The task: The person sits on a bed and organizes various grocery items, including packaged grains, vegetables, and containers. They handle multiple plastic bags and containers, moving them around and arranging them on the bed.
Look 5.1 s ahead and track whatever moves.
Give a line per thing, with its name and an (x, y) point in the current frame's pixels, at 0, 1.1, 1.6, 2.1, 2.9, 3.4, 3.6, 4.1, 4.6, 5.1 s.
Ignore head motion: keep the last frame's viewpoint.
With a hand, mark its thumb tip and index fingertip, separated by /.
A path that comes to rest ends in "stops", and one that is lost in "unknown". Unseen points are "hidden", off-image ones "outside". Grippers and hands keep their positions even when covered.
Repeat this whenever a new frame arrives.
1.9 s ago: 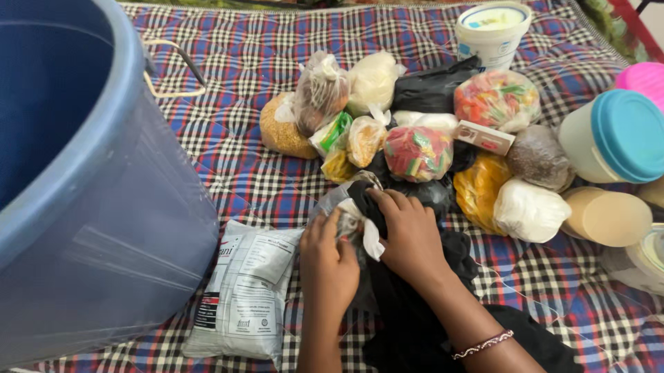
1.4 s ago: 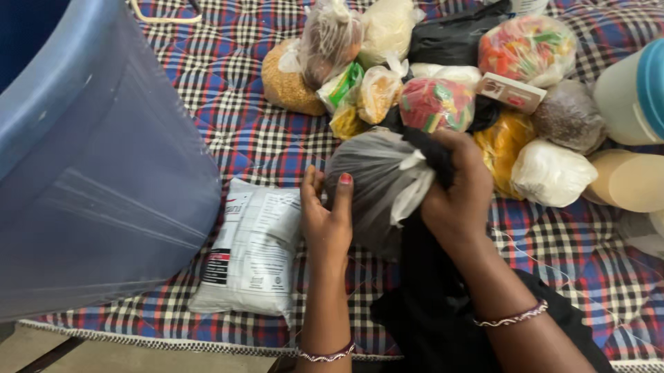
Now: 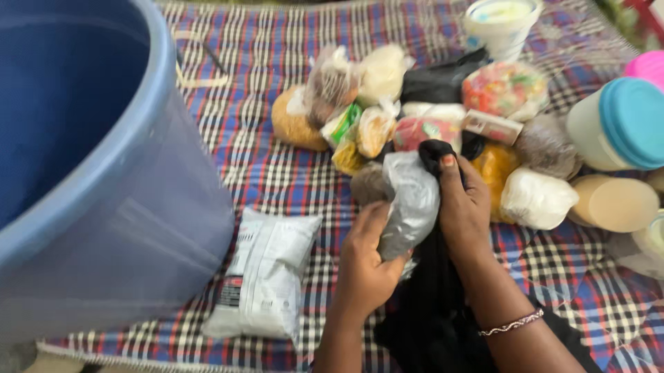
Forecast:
large knotted translucent bag of dark grey contents: (407, 205) (364, 216) (358, 203) (372, 217) (347, 240) (335, 214) (340, 255) (370, 237) (371, 230) (368, 218)
black cloth: (436, 295) (420, 286) (435, 276) (433, 283) (426, 281) (430, 264) (444, 279) (421, 306) (424, 296) (430, 282)
left hand: (406, 249)/(392, 203) (347, 212)/(344, 194) (342, 216)/(337, 196) (382, 211)/(348, 186) (288, 225)/(309, 211) (279, 223)/(315, 208) (280, 226)/(304, 206) (294, 213)/(319, 199) (365, 218)/(339, 188) (361, 224)/(327, 195)
right hand: (444, 158)/(427, 154) (424, 183)/(426, 154) (347, 219)/(343, 182) (445, 165)/(448, 157) (413, 189)/(415, 172) (350, 297)/(320, 281) (365, 248)/(347, 214) (411, 194)/(378, 200) (416, 192)/(407, 187) (448, 184)/(455, 160)

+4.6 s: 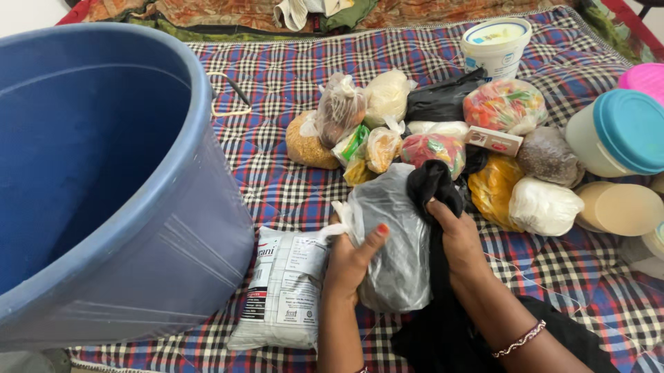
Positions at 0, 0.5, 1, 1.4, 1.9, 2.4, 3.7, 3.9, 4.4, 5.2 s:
large knotted translucent bag of dark grey contents: (389, 240) (386, 228) (406, 231) (398, 216) (404, 229) (361, 209) (373, 239) (372, 246) (404, 263) (406, 289)
black cloth: (444, 306) (449, 290) (468, 299) (479, 305) (453, 304) (475, 291) (454, 307) (445, 315) (461, 310) (480, 303)
left hand: (384, 228)/(357, 200) (379, 234)/(346, 207) (454, 276)/(448, 265) (427, 256)/(429, 244) (423, 253)/(414, 253) (385, 246)/(368, 250) (418, 269)/(412, 268) (419, 264)/(423, 259) (371, 231)/(359, 221) (390, 257)/(375, 222)
right hand: (432, 203)/(423, 199) (463, 194)/(469, 171) (463, 194)/(442, 202) (466, 224)/(449, 188) (447, 202)/(434, 184) (377, 251)/(375, 231) (404, 228)/(415, 192) (406, 230)/(410, 198) (445, 219)/(439, 200) (398, 266)/(386, 233)

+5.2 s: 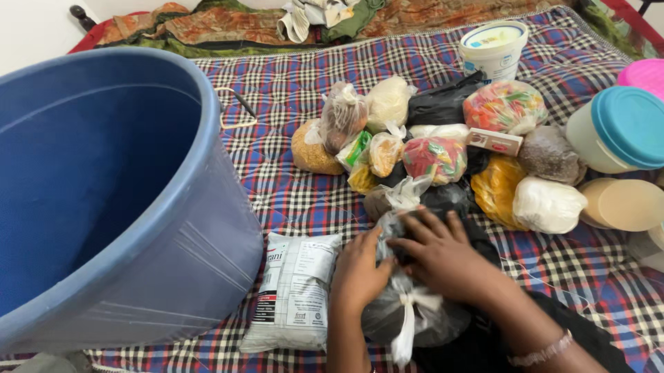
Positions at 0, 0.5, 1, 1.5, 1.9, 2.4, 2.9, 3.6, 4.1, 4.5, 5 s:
large knotted translucent bag of dark grey contents: (410, 290) (406, 287) (413, 285) (411, 287) (410, 291) (405, 274) (384, 254) (407, 277) (401, 254) stops
black cloth: (482, 300) (496, 299) (486, 318) (486, 326) (498, 332) (485, 308) (459, 297) (463, 317) (454, 313) stops
left hand: (393, 259)/(377, 226) (402, 278)/(378, 226) (403, 285)/(409, 267) (382, 284)/(387, 273) (386, 291)/(384, 271) (438, 312)/(439, 248) (351, 226)/(350, 216) (372, 228)/(365, 209) (370, 223)/(372, 210) (368, 223)/(353, 209) (404, 224)/(366, 202)
right hand: (400, 268)/(387, 236) (418, 274)/(397, 245) (447, 217)/(443, 204) (436, 233)/(429, 222) (418, 247)/(399, 232) (449, 200)/(449, 187) (454, 197)/(453, 184) (395, 254)/(394, 244) (407, 214)/(414, 184) (390, 234)/(392, 203) (400, 221)/(400, 192)

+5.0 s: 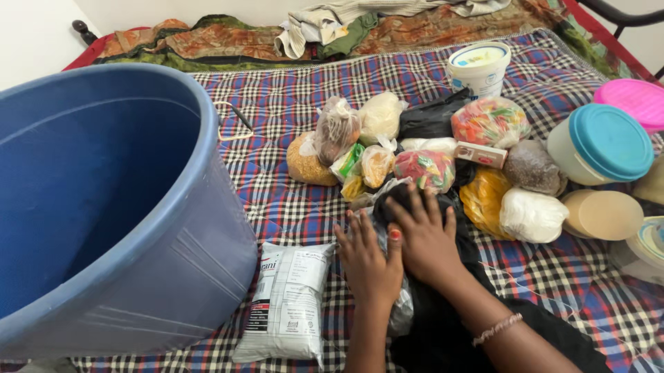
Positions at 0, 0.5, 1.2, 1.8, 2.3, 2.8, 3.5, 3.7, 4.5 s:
large knotted translucent bag of dark grey contents: (392, 264) (387, 258) (346, 230) (288, 223) (293, 217) stops
black cloth: (446, 316) (443, 314) (459, 288) (495, 281) (528, 287) (484, 297) (456, 308) (460, 309) (472, 308)
small knotted bag of brown powder: (380, 206) (380, 206) (380, 206) (380, 206) (380, 206) (388, 225) (327, 260) (331, 273) (396, 258)
small loose clear bag of dark spices: hidden hidden (414, 274) (414, 274) (414, 274) (414, 274) (386, 270) (387, 267) (467, 179)
left hand: (396, 233)/(360, 212) (410, 248)/(358, 217) (342, 228)/(333, 202) (314, 213)/(317, 213) (397, 230)/(363, 186) (373, 221)/(363, 215) (321, 236)/(335, 232) (324, 239)/(337, 235) (370, 250)/(366, 232)
right hand: (393, 231)/(393, 203) (416, 217)/(422, 205) (473, 181)/(478, 171) (573, 161)/(571, 153) (620, 168)/(618, 166) (460, 199)/(470, 193) (407, 289)/(411, 245) (406, 267)/(407, 250) (459, 199)/(474, 185)

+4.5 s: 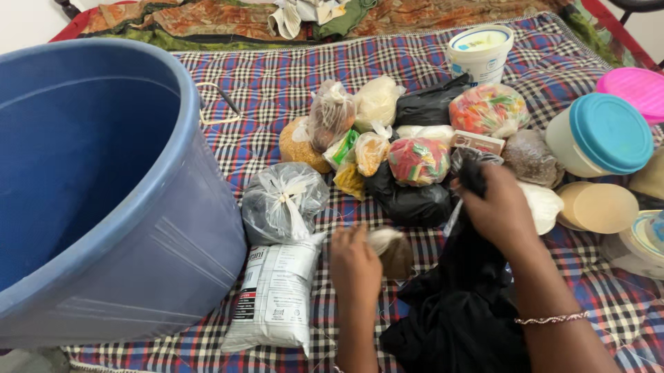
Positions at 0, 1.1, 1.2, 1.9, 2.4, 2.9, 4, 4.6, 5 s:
black cloth: (465, 300) (430, 307) (445, 286) (447, 295) (433, 313) (430, 309) (439, 311) (430, 296) (441, 291)
small knotted bag of brown powder: (389, 254) (354, 233) (343, 223) (336, 233) (387, 250) (355, 248) (362, 234) (366, 247) (315, 267)
small loose clear bag of dark spices: (467, 169) (476, 195) stops
left hand: (363, 239)/(359, 221) (352, 232)/(351, 206) (342, 226)/(348, 202) (336, 230)/(353, 213) (364, 234)/(369, 217) (321, 237)/(332, 210) (361, 243)/(347, 208) (353, 242)/(336, 214) (291, 261)/(313, 248)
right hand: (458, 189)/(474, 175) (393, 236)/(380, 218) (349, 281)/(335, 256) (364, 237)/(370, 195) (407, 196)/(395, 207) (389, 209)/(372, 219) (390, 260)/(379, 238) (430, 230)/(422, 212) (349, 327)/(329, 293)

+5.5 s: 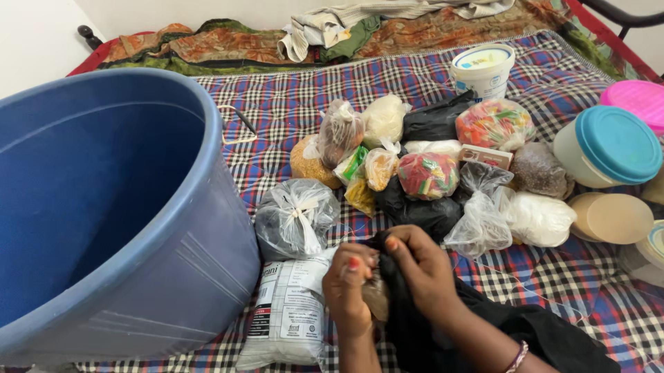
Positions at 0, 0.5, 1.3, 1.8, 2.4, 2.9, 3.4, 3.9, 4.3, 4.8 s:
black cloth: (436, 321) (455, 312) (447, 324) (443, 324) (455, 308) (433, 329) (457, 327) (441, 298) (438, 320) (451, 307)
small knotted bag of brown powder: (371, 292) (345, 267) (358, 294) (347, 293) (334, 272) (363, 286) (418, 286) (295, 271) (362, 271) (357, 278)
left hand: (355, 261)/(364, 277) (323, 260)/(347, 260) (302, 259)/(323, 274) (286, 258)/(305, 277) (302, 260)/(312, 259) (305, 260)/(327, 267) (401, 260)/(405, 227) (260, 274)/(278, 244) (341, 255)/(366, 238) (324, 254)/(343, 243)
right hand: (393, 244)/(388, 243) (361, 288)/(366, 268) (380, 256)/(377, 236) (376, 264)/(367, 250) (367, 313)/(341, 307) (389, 259)/(379, 238) (421, 226)/(413, 212) (341, 342)/(324, 290) (391, 250)/(388, 209) (371, 267)/(367, 242)

